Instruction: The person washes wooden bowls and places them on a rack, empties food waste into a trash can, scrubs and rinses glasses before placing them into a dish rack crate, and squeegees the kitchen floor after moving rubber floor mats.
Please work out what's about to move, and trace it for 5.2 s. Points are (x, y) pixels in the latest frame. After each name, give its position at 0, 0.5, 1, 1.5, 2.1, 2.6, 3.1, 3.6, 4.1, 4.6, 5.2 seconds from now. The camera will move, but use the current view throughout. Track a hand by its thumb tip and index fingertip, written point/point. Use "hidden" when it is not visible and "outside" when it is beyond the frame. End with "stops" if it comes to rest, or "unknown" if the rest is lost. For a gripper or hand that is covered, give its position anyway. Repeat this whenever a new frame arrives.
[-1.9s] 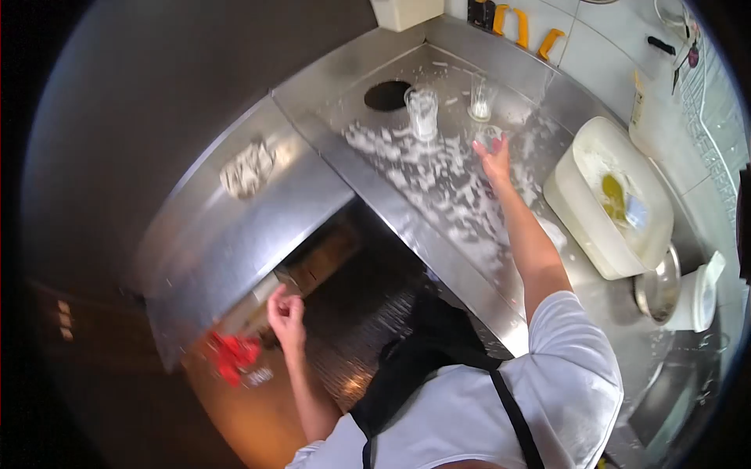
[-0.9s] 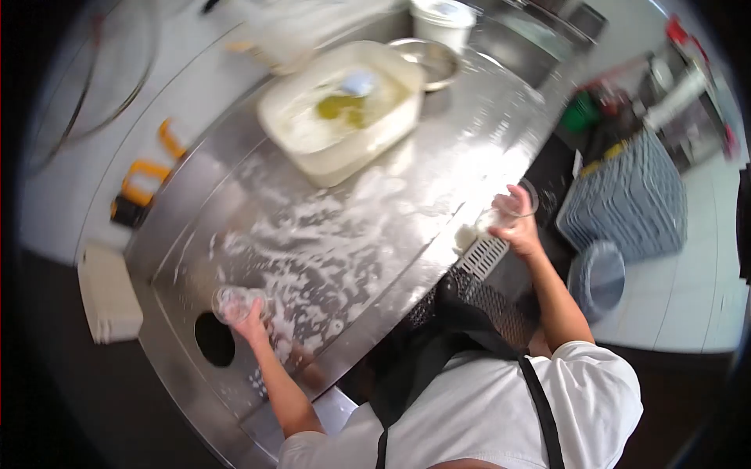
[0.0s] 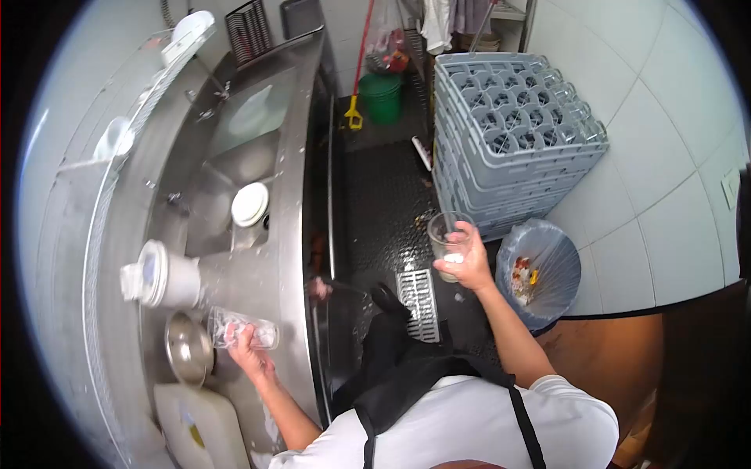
slim clear drinking glass: (451, 244) (322, 79) (262, 101) (245, 106) (221, 115) (228, 108) (275, 107) (263, 107) (192, 115) (252, 111) (276, 106)
large clear drinking glass: (243, 331) (237, 145) (254, 121) (244, 130) (230, 143) (237, 120) (269, 128) (254, 122) (208, 143) (256, 112) (261, 123)
left hand: (248, 329)/(233, 320) (247, 139)/(235, 140) (257, 109)/(248, 127) (284, 128)/(278, 132) (222, 140)/(223, 144) (226, 116)/(231, 142) (266, 117)/(264, 133) (252, 112)/(251, 122) (197, 143)/(206, 144) (254, 101)/(250, 121) (260, 112)/(258, 126)
right hand: (436, 266)/(458, 226) (320, 98)/(326, 71) (262, 105)/(255, 99) (280, 118)/(273, 121) (230, 111)/(213, 116) (234, 112)/(221, 112) (282, 111)/(270, 114) (271, 111)/(260, 115) (202, 116)/(188, 116) (257, 117)/(246, 119) (283, 109)/(268, 113)

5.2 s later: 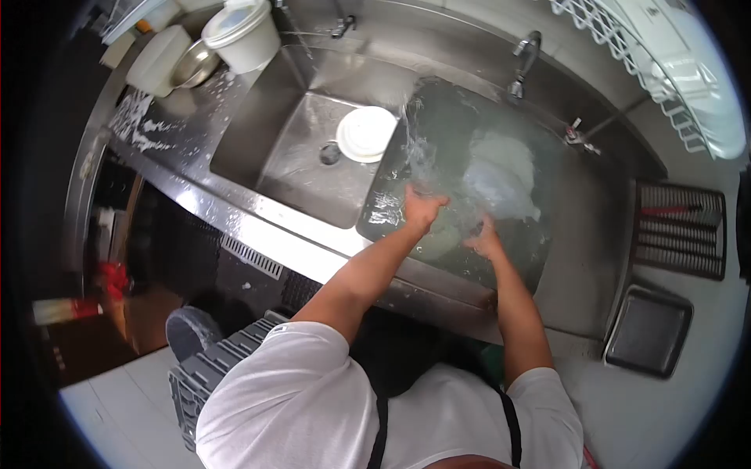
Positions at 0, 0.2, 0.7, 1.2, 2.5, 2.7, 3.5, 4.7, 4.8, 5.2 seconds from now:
slim clear drinking glass: (473, 229) (463, 204) (220, 133) (199, 116) hidden outside hidden hidden hidden hidden
large clear drinking glass: (422, 193) (404, 173) (197, 147) (163, 155) hidden hidden hidden hidden hidden hidden
translucent plastic jug scoop: (500, 188) (500, 188) (500, 188) (500, 188) (500, 188) (500, 188) (500, 188) (500, 188) (478, 143) (462, 166)
left hand: (446, 198)/(423, 187) (420, 193)/(402, 172) (178, 138)/(205, 137) (144, 153)/(174, 149) unknown
right hand: (465, 238)/(480, 208) (451, 228)/(466, 189) (226, 150)/(229, 113) (186, 124)/(200, 108) unknown

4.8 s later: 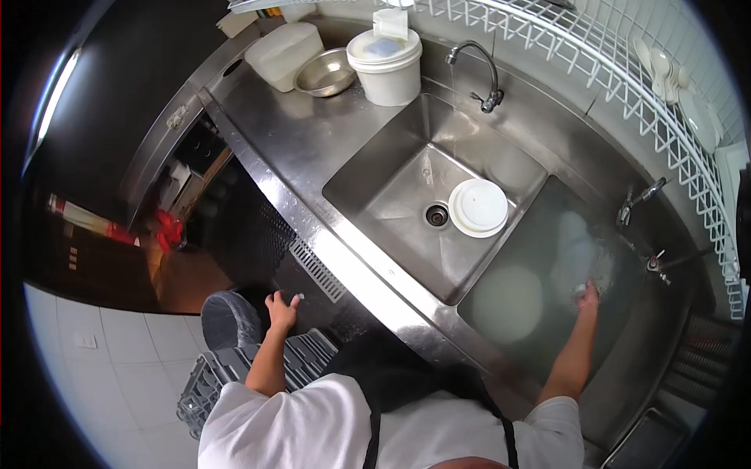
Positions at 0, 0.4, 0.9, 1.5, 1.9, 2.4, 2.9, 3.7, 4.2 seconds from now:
translucent plastic jug scoop: (576, 252) (561, 277) (466, 145) (327, 54) (248, 96) (245, 67) (405, 170) (459, 298) (232, 193)
stainless steel bowl: (326, 73) (326, 73) (326, 73) (330, 72) (288, 104) (290, 108) (333, 67) stops
left hand: (297, 298)/(281, 292) (288, 264)/(269, 253) (325, 137)/(311, 118) (325, 96)/(318, 92) (273, 126)/(267, 125) (271, 125)/(264, 124) (317, 103)/(298, 91) (306, 204)/(284, 196) (295, 238)/(294, 203)
right hand: (590, 273)/(586, 273) (565, 292)/(562, 297) (567, 193)/(560, 215) (521, 140)/(519, 144) (378, 137)/(378, 144) (321, 67)/(326, 73) (546, 270)/(544, 282) (567, 320)/(559, 313) (372, 171)/(374, 179)

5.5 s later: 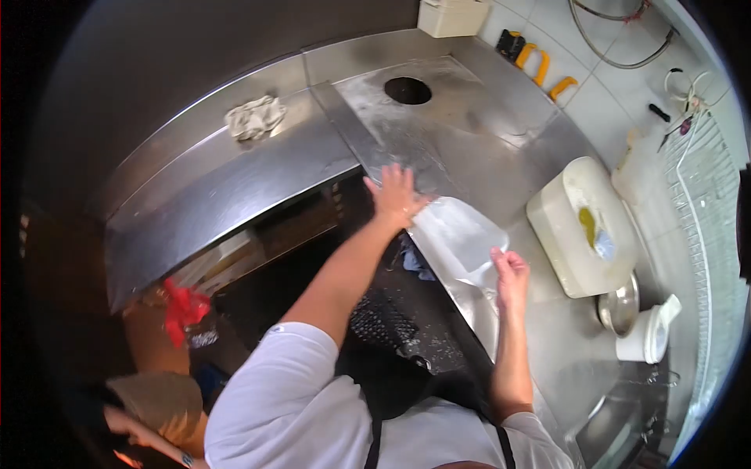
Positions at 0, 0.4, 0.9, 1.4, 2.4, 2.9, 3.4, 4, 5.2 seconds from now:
translucent plastic jug scoop: (460, 240) (481, 245) (536, 102) (578, 374) outside outside (606, 468) hidden hidden
left hand: (425, 199)/(407, 169) (403, 166)/(387, 139) (400, 164)/(384, 138) (406, 167)/(389, 144) (469, 247)/(436, 223) (549, 336)/(530, 319) (560, 424)/(549, 419) outside unknown
right hand: (497, 252)/(500, 267) (508, 244)/(504, 261) (531, 121)/(551, 124) (545, 395)/(544, 402) outside outside (622, 466)/outside (630, 448)/(638, 440) outside

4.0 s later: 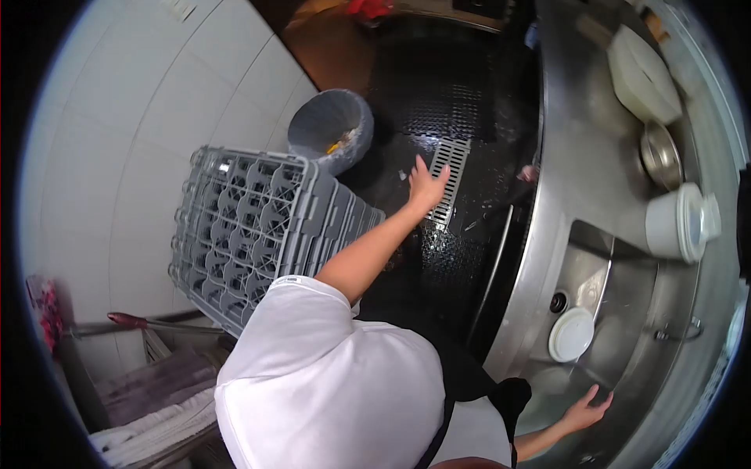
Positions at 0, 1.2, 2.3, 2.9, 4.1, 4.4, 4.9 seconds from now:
long-handled floor squeegee: (194, 327) (231, 346) (289, 117) (333, 2) outside outside (313, 7)
left hand: (449, 167)/(416, 155) (186, 335)/(200, 339) (324, 75)/(324, 94) outside outside outside outside
right hand: (598, 388)/(612, 392) (376, 105)/(367, 89) (438, 88)/(446, 66) (560, 126)/(573, 125) (542, 52)/(557, 38) stops

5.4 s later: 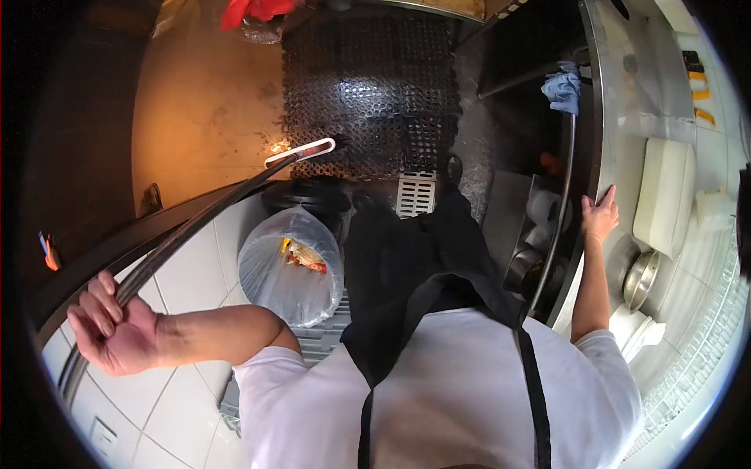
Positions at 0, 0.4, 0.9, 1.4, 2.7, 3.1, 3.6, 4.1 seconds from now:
long-handled floor squeegee: (170, 243) (162, 248) (195, 159) (384, 15) (642, 230) (584, 334) (538, 361) (465, 362)
left hand: (71, 312)/(97, 335) (67, 317)/(92, 338) (234, 132)/(232, 152) (377, 41)/(364, 52) (366, 194)/(353, 183) (388, 217)/(376, 204) (406, 175)/(399, 173) (361, 188)/(355, 186)
right hand: (587, 199)/(615, 185) (587, 198)/(615, 186) (586, 197)/(615, 185) (517, 96)/(540, 72) (686, 218)/(671, 228) (617, 339)/(608, 342) (555, 363)/(554, 375) (513, 369)/(502, 370)

